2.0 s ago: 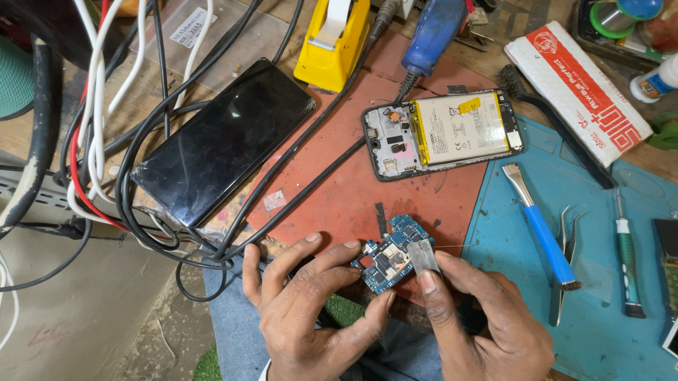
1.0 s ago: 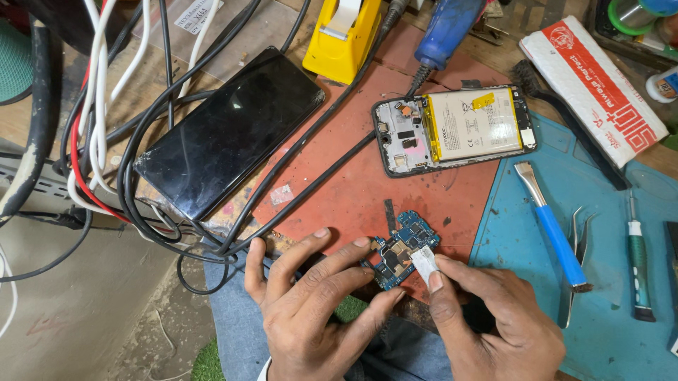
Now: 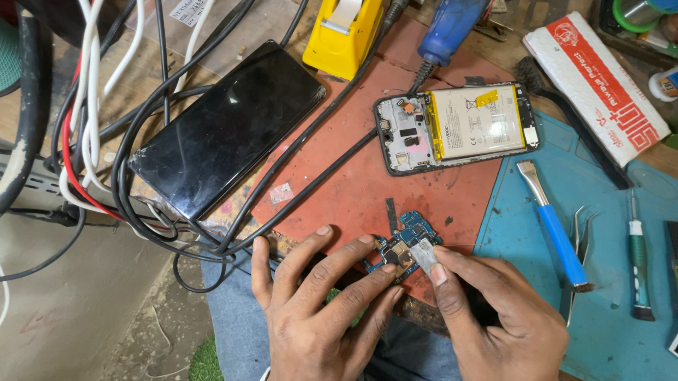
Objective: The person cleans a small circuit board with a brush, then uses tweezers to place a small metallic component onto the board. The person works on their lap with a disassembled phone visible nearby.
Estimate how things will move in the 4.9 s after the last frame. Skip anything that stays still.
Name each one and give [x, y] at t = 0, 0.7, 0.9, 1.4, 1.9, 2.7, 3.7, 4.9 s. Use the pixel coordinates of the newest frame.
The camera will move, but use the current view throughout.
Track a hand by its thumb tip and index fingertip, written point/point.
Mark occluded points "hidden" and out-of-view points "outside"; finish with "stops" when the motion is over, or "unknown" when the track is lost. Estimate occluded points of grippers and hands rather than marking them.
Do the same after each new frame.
flat metal razor blade: [426, 257] [421, 261] [421, 262] [470, 258] stops
curved metal tweezers: [575, 266] [575, 266] [575, 266] [575, 266] [567, 260] [612, 314] [484, 313] [482, 292]
right hand: [438, 270]/[444, 250] [433, 277]/[441, 257] [435, 276]/[442, 256] [520, 289]/[548, 280] [553, 306]/[563, 315] [591, 306]/[605, 301] [448, 300]/[463, 280] [452, 282]/[462, 273]

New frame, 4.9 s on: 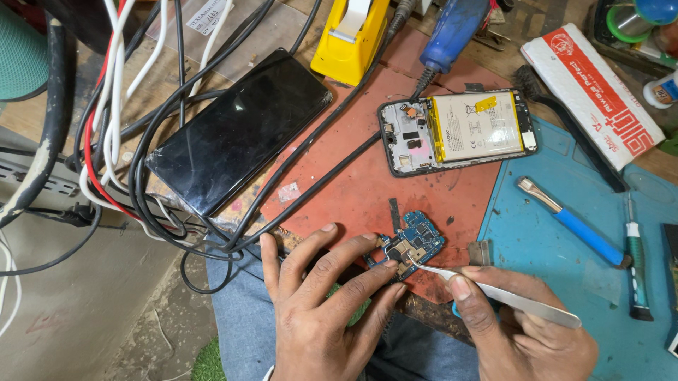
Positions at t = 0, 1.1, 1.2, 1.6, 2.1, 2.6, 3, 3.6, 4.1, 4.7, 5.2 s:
small blue circuit board: [406, 248] [404, 248] [405, 248] [404, 247] [405, 249] [408, 255] [404, 260] [404, 263] [409, 254] [408, 254] [404, 265]
curved metal tweezers: [495, 293] [510, 310] [503, 314] [493, 307] [492, 298] [494, 299] [487, 309] [496, 314] [524, 322] [504, 300] [478, 295]
left hand: [398, 292]/[393, 271] [395, 294]/[389, 271] [395, 294]/[389, 271] [396, 293]/[388, 270] [395, 292]/[388, 268] [391, 295]/[382, 251] [380, 297]/[389, 244] [394, 294]/[394, 239] [374, 274]/[397, 214] [437, 293]/[385, 204] [404, 318]/[378, 201]
right hand: [462, 285]/[472, 276] [472, 299]/[481, 282] [467, 300]/[475, 282] [454, 300]/[463, 278] [458, 287]/[465, 276] [463, 291]/[468, 280] [452, 298]/[456, 283] [463, 302]/[467, 291] [483, 307]/[497, 285] [469, 294]/[480, 270] [452, 297]/[459, 275]

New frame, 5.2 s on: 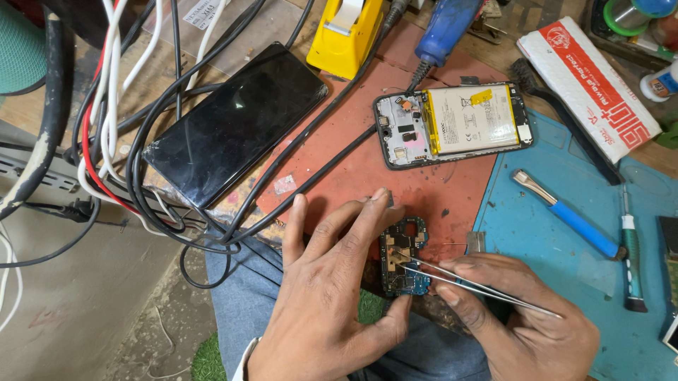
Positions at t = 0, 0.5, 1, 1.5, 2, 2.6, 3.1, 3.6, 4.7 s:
curved metal tweezers: [478, 287] [484, 284] [485, 280] [449, 271] [434, 266] [438, 259] [439, 260] [439, 259] [463, 253]
left hand: [403, 311]/[376, 192] [410, 283]/[407, 248] [405, 276]/[405, 263] [407, 277]/[406, 241] [410, 308]/[364, 198] [413, 306]/[372, 195] [410, 306]/[374, 198] [410, 306]/[372, 198] [414, 301]/[372, 195]
right hand: [451, 290]/[459, 268] [454, 285]/[475, 274] [471, 298]/[473, 272] [477, 317]/[443, 264] [472, 307]/[444, 263] [457, 281]/[447, 251] [456, 287]/[445, 248] [458, 279]/[453, 249] [467, 258]/[480, 245]

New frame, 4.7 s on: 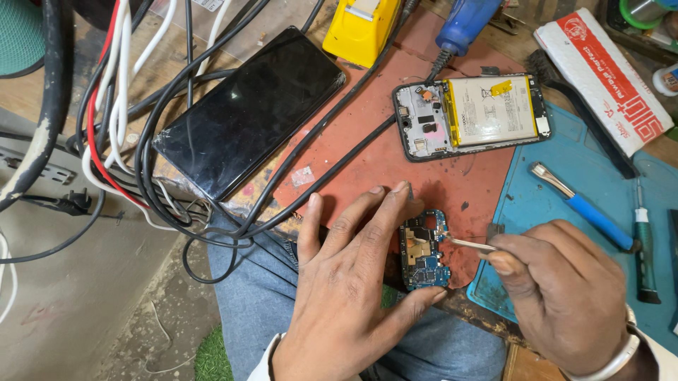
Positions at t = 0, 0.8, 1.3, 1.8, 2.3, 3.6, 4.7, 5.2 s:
small blue circuit board: [424, 251] [419, 236] [420, 240] stops
curved metal tweezers: [485, 248] [474, 264] [504, 251] [462, 250] [459, 260] [445, 261] [443, 256] [449, 259]
left hand: [439, 298]/[398, 187] [437, 274]/[423, 237] [371, 296]/[342, 294] [420, 280]/[403, 201] [442, 292]/[372, 189] [443, 292]/[377, 194] stops
right hand: [490, 253]/[503, 239] [468, 279]/[481, 240] [485, 262]/[508, 230] [470, 274]/[475, 236] [469, 278]/[480, 255] [456, 278]/[465, 265] [455, 275]/[463, 259] [459, 278]/[471, 260]

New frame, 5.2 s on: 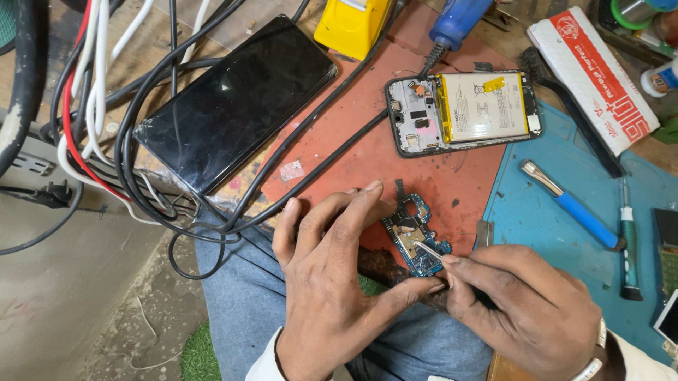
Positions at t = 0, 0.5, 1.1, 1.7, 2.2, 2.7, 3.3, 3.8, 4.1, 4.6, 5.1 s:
curved metal tweezers: [439, 256] [440, 256] [438, 253] [527, 267] [517, 296] [499, 283] [499, 282] [498, 284] [495, 287] [494, 287] [529, 285]
left hand: [431, 289]/[370, 187] [433, 289]/[370, 187] [431, 290]/[369, 189] [413, 256]/[408, 210] [398, 261]/[405, 225] [393, 254]/[406, 208] [393, 248]/[404, 209] [410, 237]/[412, 204] [410, 244]/[415, 219] [408, 214]/[406, 195] [315, 303]/[307, 292]
right hand: [448, 275]/[460, 257] [448, 274]/[461, 256] [446, 271]/[454, 253] [513, 267]/[536, 236] [419, 306]/[476, 251] [409, 286]/[459, 245] [409, 284]/[457, 243] [405, 285]/[453, 248] [405, 285]/[457, 248] [407, 285]/[461, 252] [434, 276]/[502, 280]

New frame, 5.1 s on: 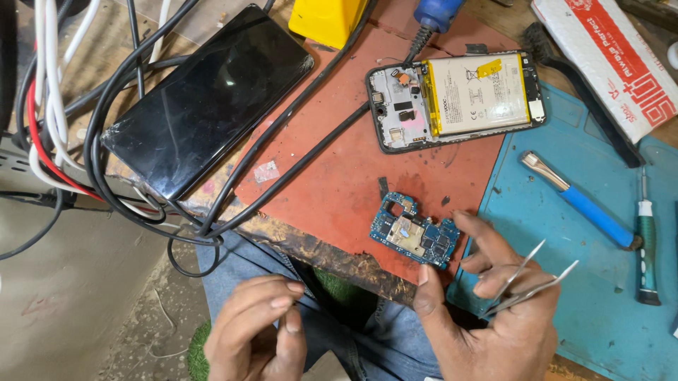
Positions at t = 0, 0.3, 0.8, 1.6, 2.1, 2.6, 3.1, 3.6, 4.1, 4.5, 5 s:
curved metal tweezers: [525, 286] [546, 291] [550, 334] [565, 292] [500, 270] [493, 268] [496, 272] [500, 275] [500, 277] [503, 279] [500, 272]
left hand: [295, 303]/[283, 292] [299, 260]/[304, 249] [349, 300]/[321, 293] [396, 251]/[393, 173] [391, 255]/[390, 155] [395, 251]/[388, 159] [394, 255]/[387, 162] stops
right hand: [424, 274]/[496, 280] [439, 273]/[509, 275] [583, 341]/[517, 318] [540, 294]/[553, 271] [449, 260]/[478, 247] [446, 260]/[479, 247] [440, 265]/[468, 252] [442, 261]/[479, 247] [447, 265]/[475, 255] [445, 269]/[477, 254] [445, 262]/[477, 250]

